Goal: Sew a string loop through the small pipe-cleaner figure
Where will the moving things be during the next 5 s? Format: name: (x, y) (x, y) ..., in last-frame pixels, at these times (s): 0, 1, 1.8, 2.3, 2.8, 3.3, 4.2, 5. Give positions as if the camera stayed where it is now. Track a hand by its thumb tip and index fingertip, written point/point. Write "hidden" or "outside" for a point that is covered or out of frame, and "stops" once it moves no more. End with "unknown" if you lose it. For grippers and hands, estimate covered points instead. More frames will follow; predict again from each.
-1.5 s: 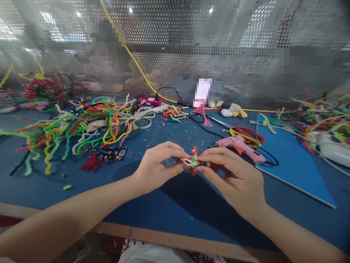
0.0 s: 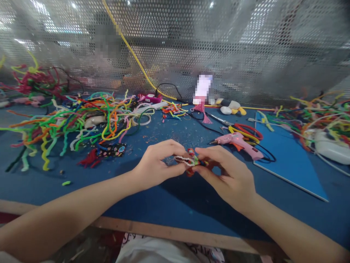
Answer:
small multicolored pipe-cleaner figure: (192, 162) (189, 164) (189, 168) (191, 177) (190, 165) (184, 149) (169, 135) (185, 168)
left hand: (186, 163)/(190, 160) (188, 164)/(189, 159) (191, 154)/(185, 158) (187, 153)/(189, 149) (196, 167)/(189, 160) (181, 146)/(185, 146) (167, 132)/(167, 133) (189, 170)/(186, 163)
right hand: (197, 166)/(193, 154) (195, 160)/(191, 159) (189, 168)/(189, 168) (187, 169)/(189, 173) (191, 159)/(188, 159) (191, 161)/(191, 167) (211, 142)/(202, 155) (188, 162)/(183, 163)

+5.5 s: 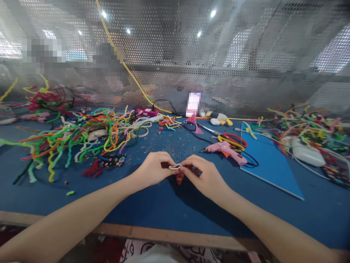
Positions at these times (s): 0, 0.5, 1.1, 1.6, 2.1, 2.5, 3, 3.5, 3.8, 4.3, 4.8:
small multicolored pipe-cleaner figure: (179, 174) (180, 172) (178, 174) (178, 173) (177, 174) (177, 174) (176, 166) (177, 152) stops
left hand: (180, 171)/(179, 172) (179, 169)/(178, 168) (157, 143)/(161, 139) unknown
right hand: (181, 167)/(179, 171) (181, 169)/(177, 169) (182, 171)/(177, 160) (182, 169)/(177, 165) (181, 170)/(177, 167) (182, 170)/(177, 167) (184, 163)/(180, 162) (186, 160)/(182, 156) (182, 168)/(179, 155) (179, 172)/(172, 158) (183, 170)/(179, 170)

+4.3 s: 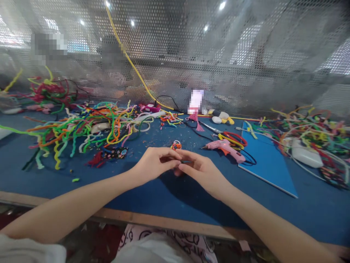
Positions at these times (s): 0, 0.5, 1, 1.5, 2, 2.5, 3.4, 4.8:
tiny dark bead: hidden (180, 162) (178, 164) hidden hidden hidden (195, 149) (187, 157)
left hand: (178, 163)/(180, 161) (181, 164)/(177, 167) (184, 164)/(176, 169) (177, 159)/(176, 166) (121, 131)/(120, 132) (122, 131)/(118, 135) (189, 154)/(184, 160) (177, 158)/(175, 162)
right hand: (179, 165)/(173, 152) (183, 164)/(179, 163) (179, 166)/(175, 164) (179, 163)/(178, 168) (180, 165)/(180, 168) (185, 158)/(185, 161) (199, 151)/(194, 151) (189, 157)/(186, 157)

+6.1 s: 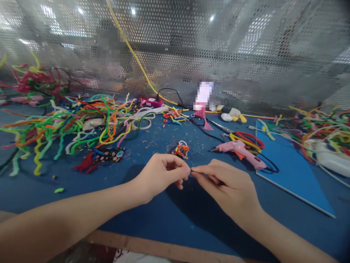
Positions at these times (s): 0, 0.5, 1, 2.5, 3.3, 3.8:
tiny dark bead: (191, 170) (200, 171) (204, 176) (197, 186) hidden hidden
left hand: (195, 172)/(189, 175) (197, 174)/(194, 172) (199, 179)/(195, 168) (198, 207)/(192, 174) (199, 192)/(191, 173) (202, 201)/(193, 190)
right hand: (197, 171)/(192, 171) (204, 171)/(201, 174) (206, 176)/(205, 178) (201, 182)/(200, 187) (198, 178)/(193, 182) (201, 186)/(197, 190)

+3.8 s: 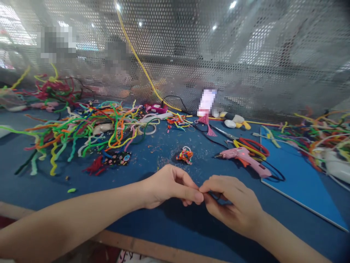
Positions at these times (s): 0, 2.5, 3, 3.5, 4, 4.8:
dark green tassel with string loop: hidden hidden (205, 190) (205, 190) (193, 176) (192, 182)
long thin wire needle: hidden hidden (151, 83) (202, 136) (264, 201) hidden
right hand: (204, 191)/(201, 194) (111, 117)/(117, 115) (181, 55)/(180, 69) (213, 169)/(213, 173) (198, 177)/(194, 177) (201, 183)/(197, 174)

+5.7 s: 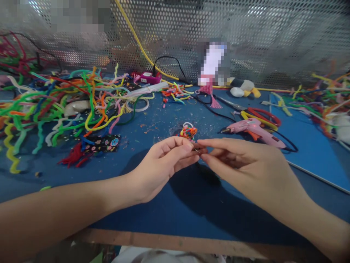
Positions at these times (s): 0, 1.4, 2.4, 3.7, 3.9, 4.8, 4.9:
dark green tassel with string loop: (198, 162) (201, 169) (203, 168) (205, 170) (204, 171) (201, 169) (201, 169)
left hand: (193, 143)/(193, 151) (211, 158)/(201, 162) (210, 154)/(200, 159) (209, 168)/(203, 164) (208, 167)/(202, 163) (202, 150)/(199, 156) (202, 151)/(199, 157)
right hand: (207, 156)/(195, 147) (205, 158)/(202, 158) (211, 159)/(205, 159) (220, 161)/(205, 161) (218, 163)/(206, 161) (218, 161)/(211, 156) (220, 160)/(210, 157)

